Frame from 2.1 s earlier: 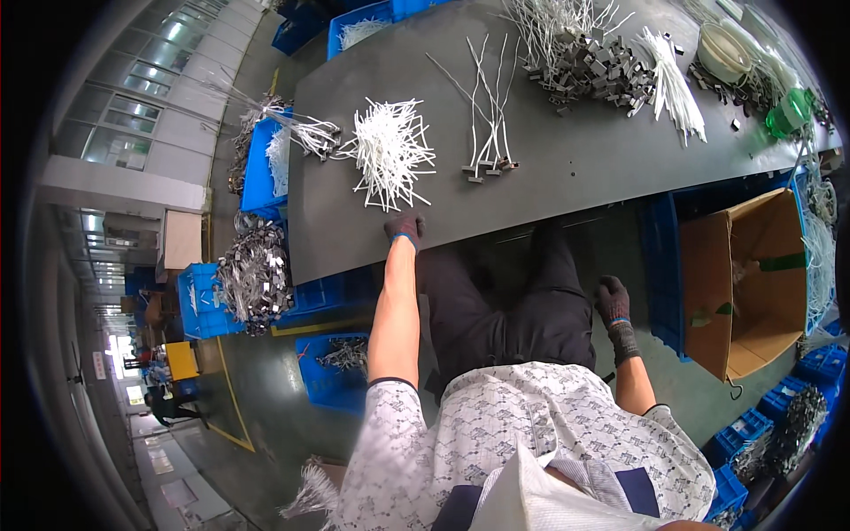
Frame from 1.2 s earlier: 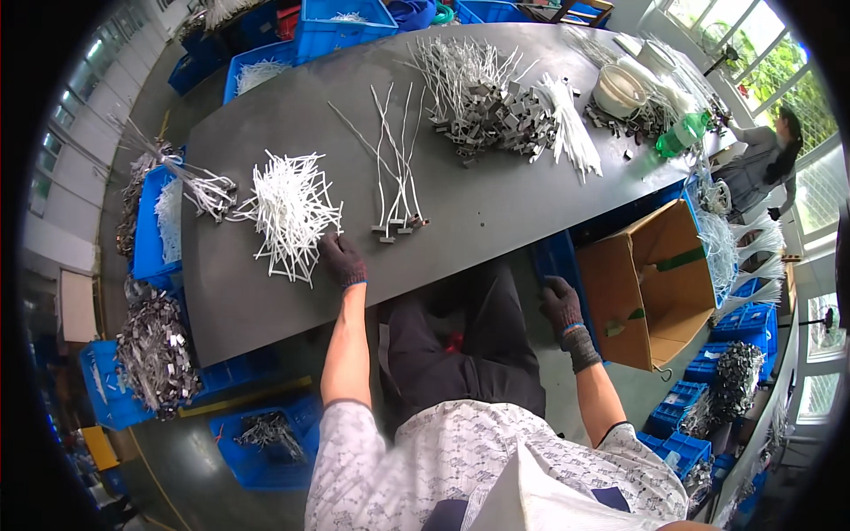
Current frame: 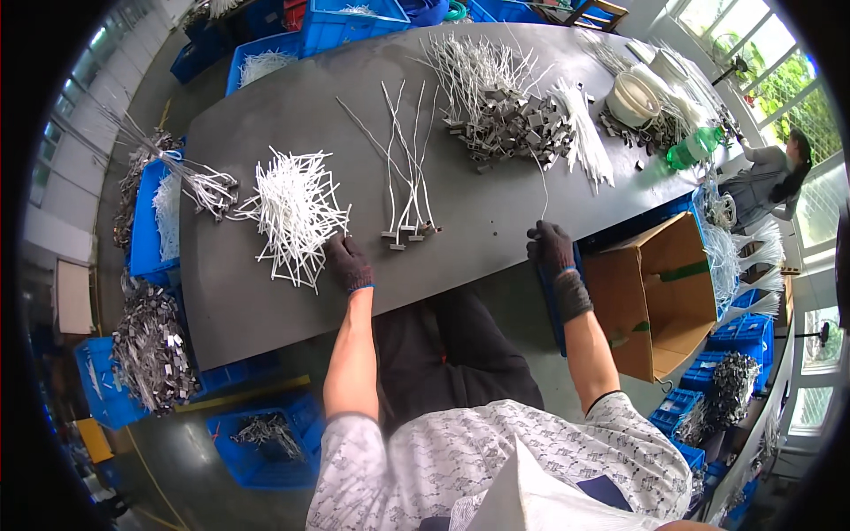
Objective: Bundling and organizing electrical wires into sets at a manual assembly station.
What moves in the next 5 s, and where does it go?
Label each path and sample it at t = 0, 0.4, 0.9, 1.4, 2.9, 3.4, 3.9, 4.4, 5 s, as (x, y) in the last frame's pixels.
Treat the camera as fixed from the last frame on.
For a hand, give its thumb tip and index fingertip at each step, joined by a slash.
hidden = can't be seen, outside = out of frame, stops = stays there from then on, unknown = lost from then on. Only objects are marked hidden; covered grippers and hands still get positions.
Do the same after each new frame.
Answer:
white wire with metal end piece: (542, 175) (528, 266) (472, 243) (464, 262) (415, 159) hidden hidden hidden hidden
short white sleeve tube: (347, 222) (340, 234) (372, 175) (362, 184) (413, 204) hidden hidden hidden hidden
white wire with metal end piece: hidden hidden hidden hidden hidden (511, 153) (532, 238) (469, 270) (479, 289)
short white sleeve tube: hidden hidden hidden hidden hidden hidden hidden (375, 214) (414, 209)
left hand: (346, 238)/(340, 236) (342, 238)/(346, 240) (403, 181)/(404, 182) (380, 187)/(382, 186) (435, 216)/(436, 229) (316, 272)/(307, 273) (321, 270)/(325, 282) (402, 226)/(403, 223) (420, 214)/(424, 221)
right hand: (538, 228)/(535, 229) (551, 358)/(554, 350) (523, 325)/(521, 320) (524, 341)/(523, 336) (507, 165)/(528, 157) (508, 173)/(513, 170) (542, 341)/(543, 338) (521, 337)/(521, 335) (534, 347)/(535, 348)

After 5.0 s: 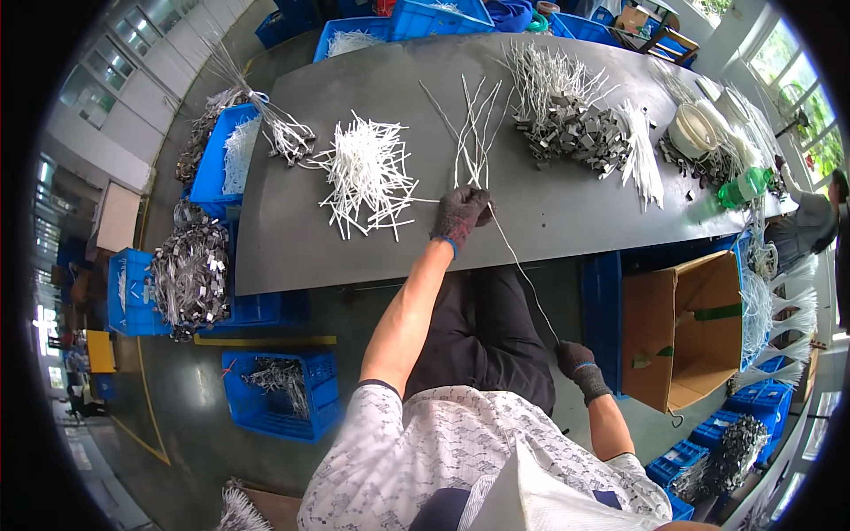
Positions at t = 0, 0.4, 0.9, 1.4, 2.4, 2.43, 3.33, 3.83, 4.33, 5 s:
white wire with metal end piece: (519, 267) (514, 151) (492, 144) (483, 150) (483, 150) (483, 150) (483, 150) (483, 150) hidden hidden
short white sleeve tube: (475, 182) (531, 223) (510, 220) (489, 196) (489, 196) (489, 196) (489, 196) (489, 196) hidden hidden
white wire with metal end piece: hidden hidden hidden hidden hidden hidden (578, 211) (566, 291) (514, 248) (526, 232)
short white sleeve tube: hidden hidden hidden hidden hidden hidden hidden hidden (459, 173) (511, 190)
left hand: (480, 186)/(482, 194) (539, 235)/(536, 243) (523, 245)/(513, 250) (430, 198)/(418, 206) (413, 203)/(402, 206) (414, 205)/(403, 207) (418, 201)/(409, 203) (421, 203)/(420, 205) (482, 187)/(486, 186) (524, 206)/(522, 215)
right hand: (559, 348)/(560, 349) (540, 265)/(544, 255) (532, 245)/(526, 241) (553, 152)/(551, 156) (547, 162)/(550, 164) (545, 161)/(547, 165) (576, 231)/(575, 235) (573, 390)/(574, 391) (550, 329)/(551, 326) (553, 333)/(552, 331)

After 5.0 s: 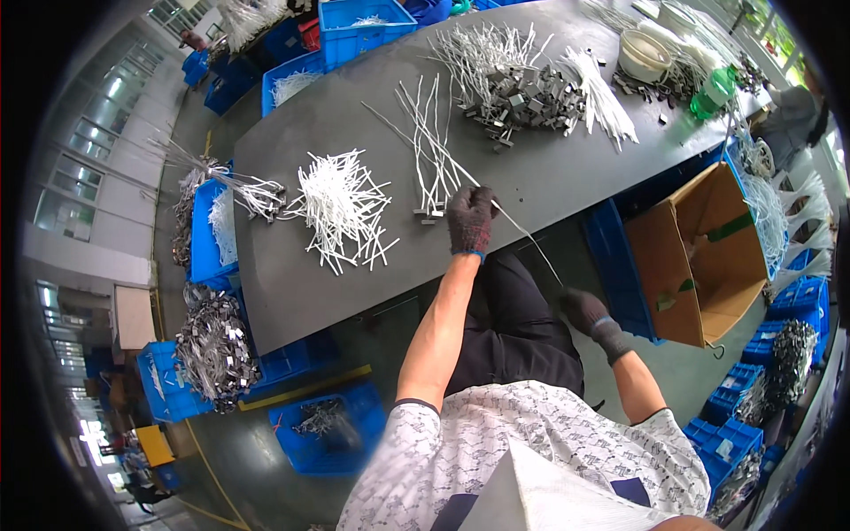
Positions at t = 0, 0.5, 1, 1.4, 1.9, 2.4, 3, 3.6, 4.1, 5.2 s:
white wire with metal end piece: (502, 212) (435, 140) (429, 134) hidden hidden hidden hidden hidden hidden hidden
short white sleeve tube: (470, 178) (489, 214) (441, 176) hidden hidden hidden hidden hidden hidden hidden
white wire with metal end piece: hidden hidden hidden (524, 133) (545, 168) (528, 216) (518, 239) (476, 134) (421, 145) hidden
short white sleeve tube: hidden hidden hidden hidden hidden (420, 186) (445, 171) (505, 208) (434, 181) hidden
left hand: (488, 189)/(490, 198) (511, 238)/(511, 248) (434, 201)/(433, 211) (388, 256)/(382, 261) (371, 231)/(372, 234) (444, 195)/(446, 193) (460, 182)/(464, 186) (518, 235)/(513, 232) (462, 194)/(455, 208) (372, 248)/(371, 250)
right hand: (564, 302)/(563, 300) (504, 249)/(510, 224) (508, 161)/(515, 150) (520, 138)/(526, 138) (562, 254)/(561, 248) (578, 318)/(577, 316) (576, 321)/(576, 320) (522, 220)/(510, 231) (506, 178)/(512, 172) (582, 280)/(583, 277)

